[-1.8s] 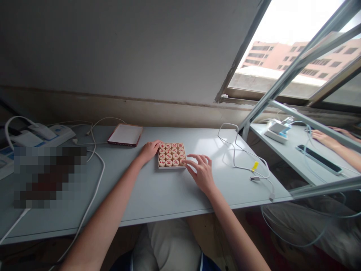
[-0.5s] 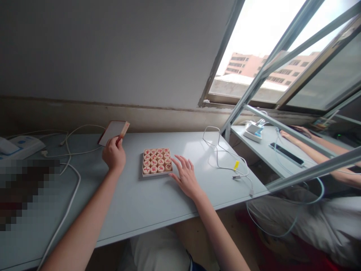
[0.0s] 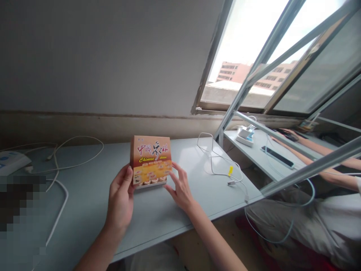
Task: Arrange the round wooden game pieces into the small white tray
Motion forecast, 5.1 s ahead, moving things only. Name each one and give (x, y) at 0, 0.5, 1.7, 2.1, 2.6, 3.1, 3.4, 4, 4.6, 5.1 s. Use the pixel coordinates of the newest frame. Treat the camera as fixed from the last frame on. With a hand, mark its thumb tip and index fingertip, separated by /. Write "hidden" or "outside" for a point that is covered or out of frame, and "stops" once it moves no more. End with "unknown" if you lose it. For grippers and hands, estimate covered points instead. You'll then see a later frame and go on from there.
Chinese chess box lid: (151, 160) (151, 169) (150, 155) (149, 154) (149, 154) (149, 154) (149, 154) (149, 155) (149, 150) (151, 143)
left hand: (132, 168)/(135, 162) (136, 175)/(132, 164) (139, 152)/(141, 146) (139, 152)/(140, 145) (139, 152)/(138, 145) (140, 152)/(137, 145) (140, 152)/(137, 146) (140, 153)/(138, 147) (140, 150)/(136, 142) (141, 156)/(134, 144)
right hand: (166, 185)/(170, 170) (165, 183)/(166, 166) (152, 167)/(155, 150) (152, 166)/(155, 150) (152, 166)/(155, 150) (152, 165)/(155, 150) (153, 164)/(155, 150) (154, 160)/(157, 147) (153, 157)/(158, 143) (154, 159)/(166, 140)

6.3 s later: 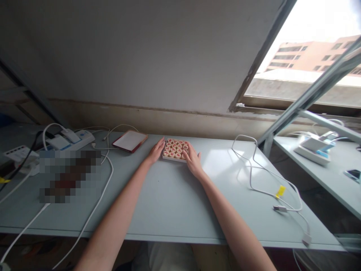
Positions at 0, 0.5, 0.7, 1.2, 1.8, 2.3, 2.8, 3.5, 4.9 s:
small white tray of game pieces: (176, 151) (176, 151) (176, 153) (178, 154) (174, 168) stops
round wooden game piece: (186, 144) (186, 144) (186, 144) (186, 144) (186, 158) (186, 158) (185, 157) (192, 151) (201, 152)
round wooden game piece: (184, 151) (184, 151) (184, 151) (184, 151) (184, 151) (184, 151) (184, 151) (184, 151) (186, 169)
left hand: (164, 143)/(164, 137) (163, 142)/(166, 139) (162, 141)/(167, 142) (163, 142)/(167, 139) (167, 149)/(169, 150) stops
right hand: (183, 151)/(187, 142) (187, 148)/(187, 143) (192, 148)/(190, 144) (190, 146)/(189, 142) (183, 157)/(182, 154) (184, 158)/(184, 155) (184, 159)/(185, 155) (191, 151)/(192, 150) (186, 167)/(188, 165)

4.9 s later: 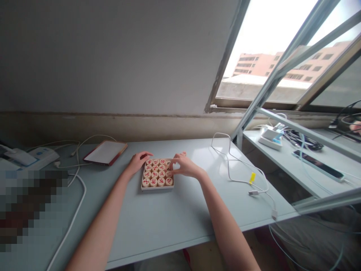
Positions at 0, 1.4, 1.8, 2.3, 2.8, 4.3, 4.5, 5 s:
round wooden game piece: (170, 173) (183, 158) (190, 159) (199, 161) (207, 162) stops
round wooden game piece: (169, 181) (169, 181) (168, 181) (178, 169) (206, 168) stops
right hand: (170, 172)/(172, 169) (178, 161)/(178, 160) (169, 184)/(167, 181) (178, 171)/(178, 168) (183, 163)/(186, 156) (174, 161)/(165, 154) (168, 165)/(158, 161) (169, 160)/(169, 157)

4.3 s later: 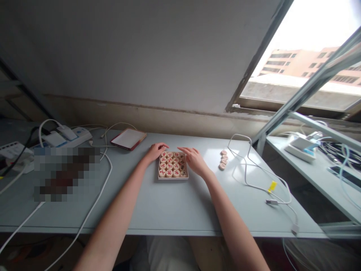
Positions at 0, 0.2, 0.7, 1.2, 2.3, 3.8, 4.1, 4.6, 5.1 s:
round wooden game piece: (175, 155) (175, 155) (182, 154) (221, 151) hidden hidden hidden hidden hidden
round wooden game piece: (176, 166) (176, 166) (176, 166) (176, 166) (176, 166) (183, 161) (220, 160) hidden hidden
right hand: (190, 155)/(181, 148) (183, 158)/(174, 153) (185, 153)/(184, 150) (200, 151)/(197, 145) (221, 153)/(217, 150) (183, 165)/(182, 160) (218, 160)/(219, 157) (174, 177)/(170, 172) (179, 177)/(175, 173)

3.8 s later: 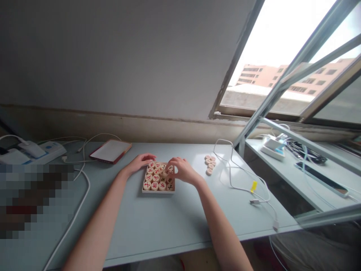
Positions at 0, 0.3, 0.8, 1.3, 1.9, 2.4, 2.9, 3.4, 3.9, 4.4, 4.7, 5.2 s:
round wooden game piece: (170, 170) (207, 166) hidden hidden hidden hidden hidden hidden hidden hidden hidden hidden
round wooden game piece: (162, 186) (162, 186) (162, 184) (165, 183) (207, 167) hidden hidden hidden hidden hidden hidden hidden
round wooden game piece: (158, 166) (158, 166) (158, 166) (158, 166) (158, 166) (159, 166) (169, 159) (177, 158) (183, 157) (187, 157) (189, 156) hidden
right hand: (170, 175)/(169, 169) (205, 166)/(205, 163) (161, 189)/(157, 184) (166, 189)/(162, 184) (204, 168)/(202, 168) (162, 169)/(154, 163) (172, 160)/(172, 157) (172, 160)/(168, 154) (180, 158)/(179, 157) (184, 154)/(182, 154) (187, 155)/(187, 153) (192, 154)/(189, 150)

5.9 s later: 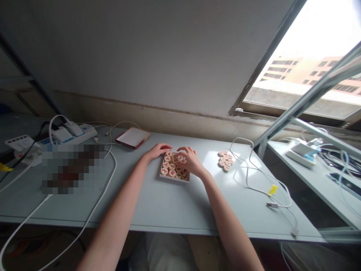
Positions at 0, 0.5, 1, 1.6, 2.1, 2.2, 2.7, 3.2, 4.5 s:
round wooden game piece: (172, 172) (172, 172) (172, 172) (172, 172) (172, 172) (172, 172) (210, 161) hidden hidden
right hand: (177, 162)/(176, 157) (211, 153)/(209, 149) (177, 167)/(173, 162) (209, 157)/(206, 152) (170, 175)/(167, 170) (172, 174)/(170, 172) (210, 162)/(209, 161) (175, 158)/(168, 150) (211, 149)/(212, 147)

